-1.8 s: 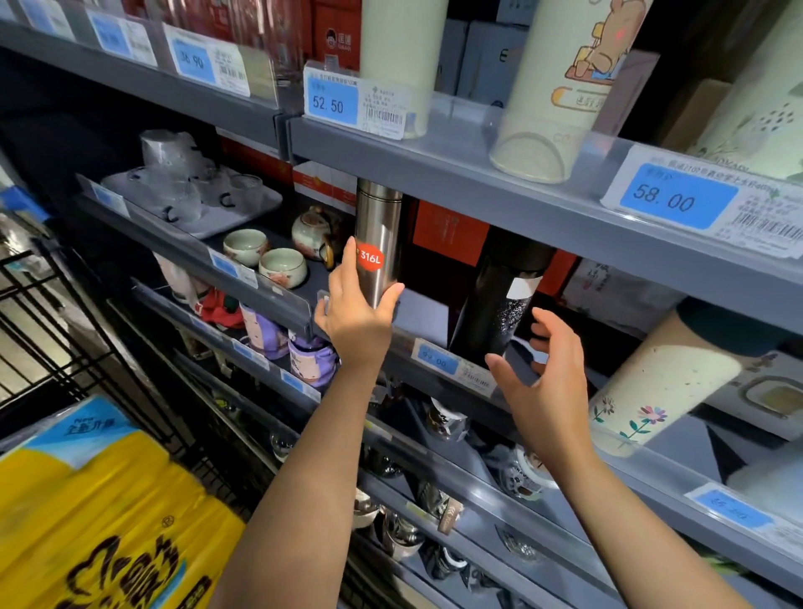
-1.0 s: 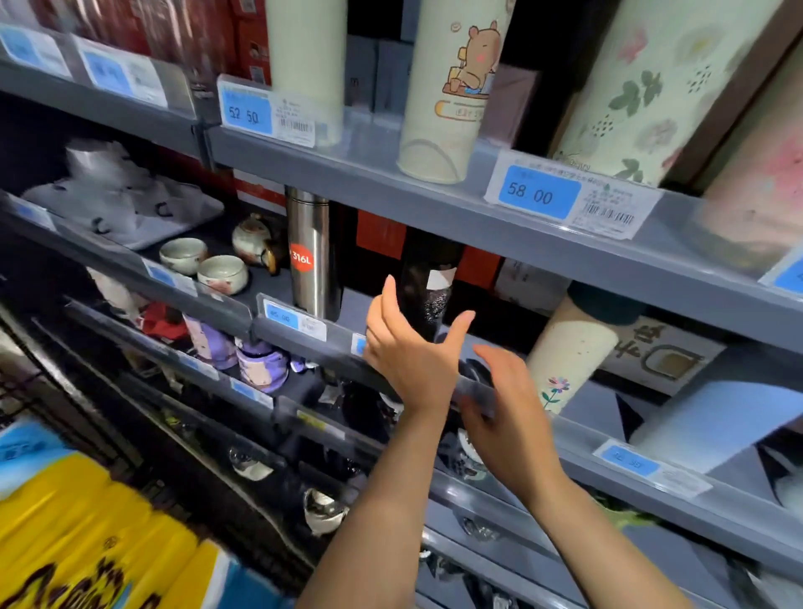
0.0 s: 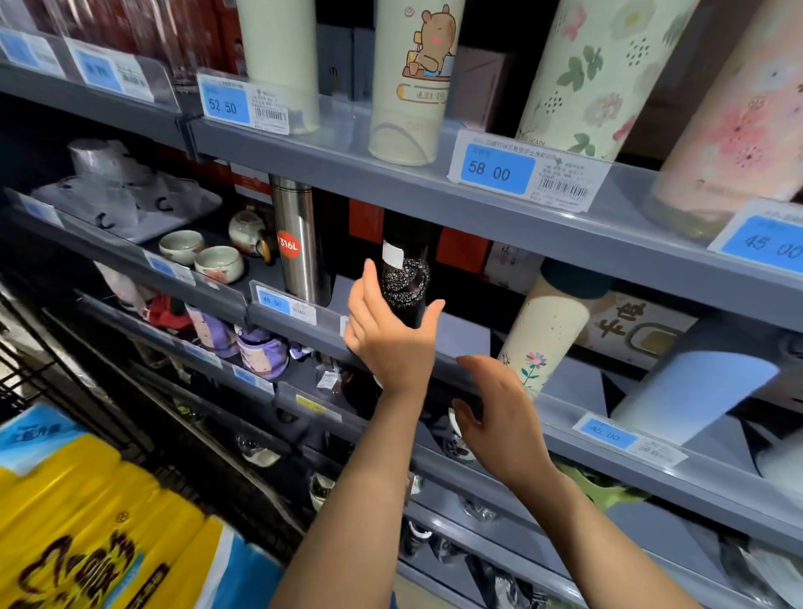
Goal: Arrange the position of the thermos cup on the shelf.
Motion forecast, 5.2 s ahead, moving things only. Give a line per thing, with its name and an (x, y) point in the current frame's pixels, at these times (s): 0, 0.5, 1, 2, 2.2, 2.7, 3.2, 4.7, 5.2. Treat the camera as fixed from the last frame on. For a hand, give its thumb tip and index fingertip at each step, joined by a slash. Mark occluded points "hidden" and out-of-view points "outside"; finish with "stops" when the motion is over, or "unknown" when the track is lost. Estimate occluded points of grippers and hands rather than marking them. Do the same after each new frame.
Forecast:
cream floral thermos with dark green lid: (548, 326) (548, 326) (548, 326) (535, 323) (533, 320) (541, 318) (536, 319) (512, 310) (516, 314)
left hand: (444, 299)/(371, 265) (421, 306)/(375, 268) (480, 337)/(439, 297) (558, 352)/(502, 284) (548, 345)/(499, 284) (570, 341)/(503, 288) (541, 344)/(504, 286) (513, 347)/(477, 280) (523, 352)/(486, 289)
right hand: (461, 407)/(457, 364) (472, 417)/(460, 378) (532, 441)/(530, 399) (633, 436)/(637, 394) (613, 408)/(621, 365) (585, 401)/(592, 355) (538, 355)/(566, 311) (579, 410)/(612, 362) (613, 432)/(640, 388)

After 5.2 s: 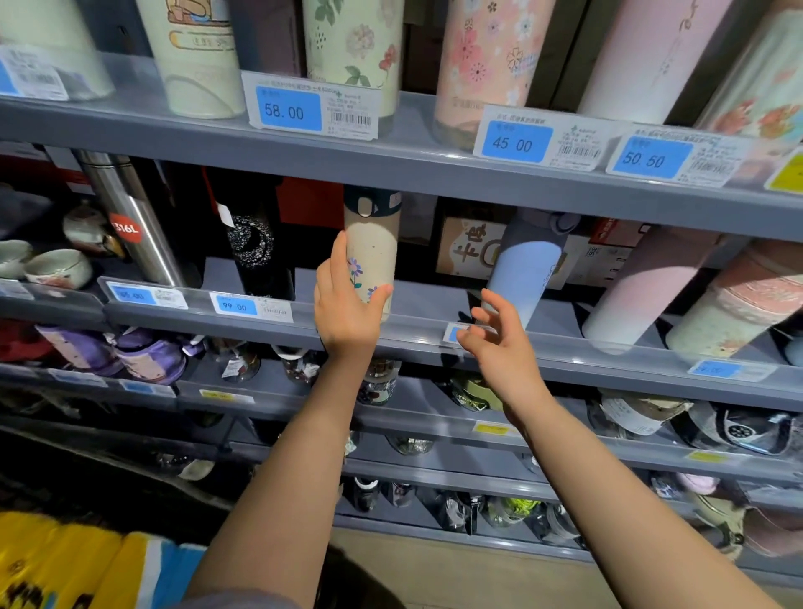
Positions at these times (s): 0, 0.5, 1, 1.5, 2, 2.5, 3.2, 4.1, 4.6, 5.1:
cream floral thermos with dark green lid: (371, 251) (362, 252) (357, 266) stops
blue gradient Leisure thermos: (524, 269) (524, 269) (527, 272) (507, 274) (498, 274) stops
pink gradient Leisure thermos: (644, 289) (644, 289) (644, 289) (644, 289) (644, 289) (644, 289) (657, 279) (611, 286) stops
left hand: (387, 284)/(338, 233) (389, 284)/(332, 245) (522, 295)/(508, 252) (513, 296)/(480, 244) (518, 303)/(478, 243) (596, 330)/(585, 291) (666, 309)/(635, 263) (616, 317)/(575, 259) (639, 331)/(606, 286) (758, 313)/(723, 277)
right hand: (461, 329)/(478, 290) (468, 331)/(480, 288) (553, 310)/(576, 260) (514, 328)/(535, 266) (497, 326)/(523, 263) (707, 349)/(741, 324) (720, 319)/outside (721, 322)/outside (721, 320)/outside (749, 323)/(790, 285)

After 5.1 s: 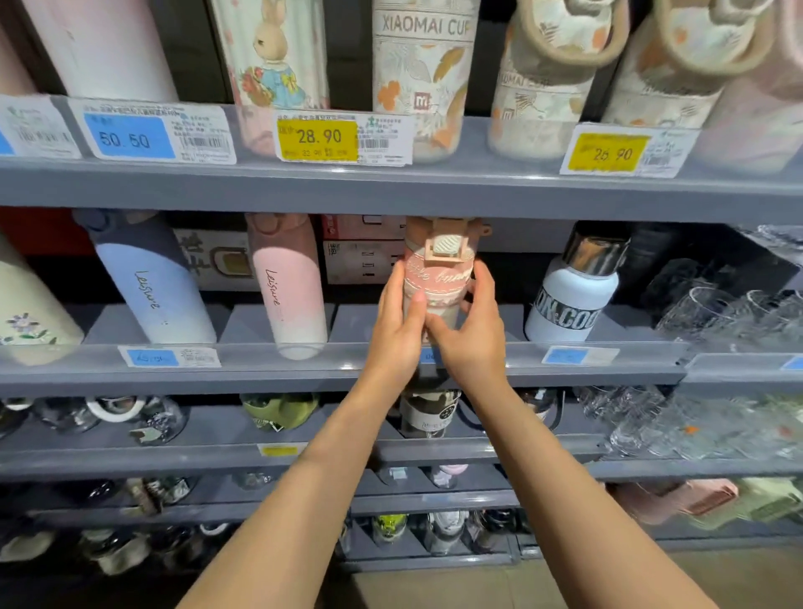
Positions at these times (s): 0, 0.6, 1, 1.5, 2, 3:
left hand: (423, 292)/(402, 260) (421, 296)/(402, 261) (425, 306)/(405, 265) (497, 340)/(502, 317) (606, 292)/(584, 260) (631, 293)/(587, 260)
right hand: (418, 304)/(457, 260) (442, 325)/(470, 271) (425, 317)/(462, 263) (576, 330)/(596, 304) (589, 295)/(604, 252) (603, 294)/(610, 266)

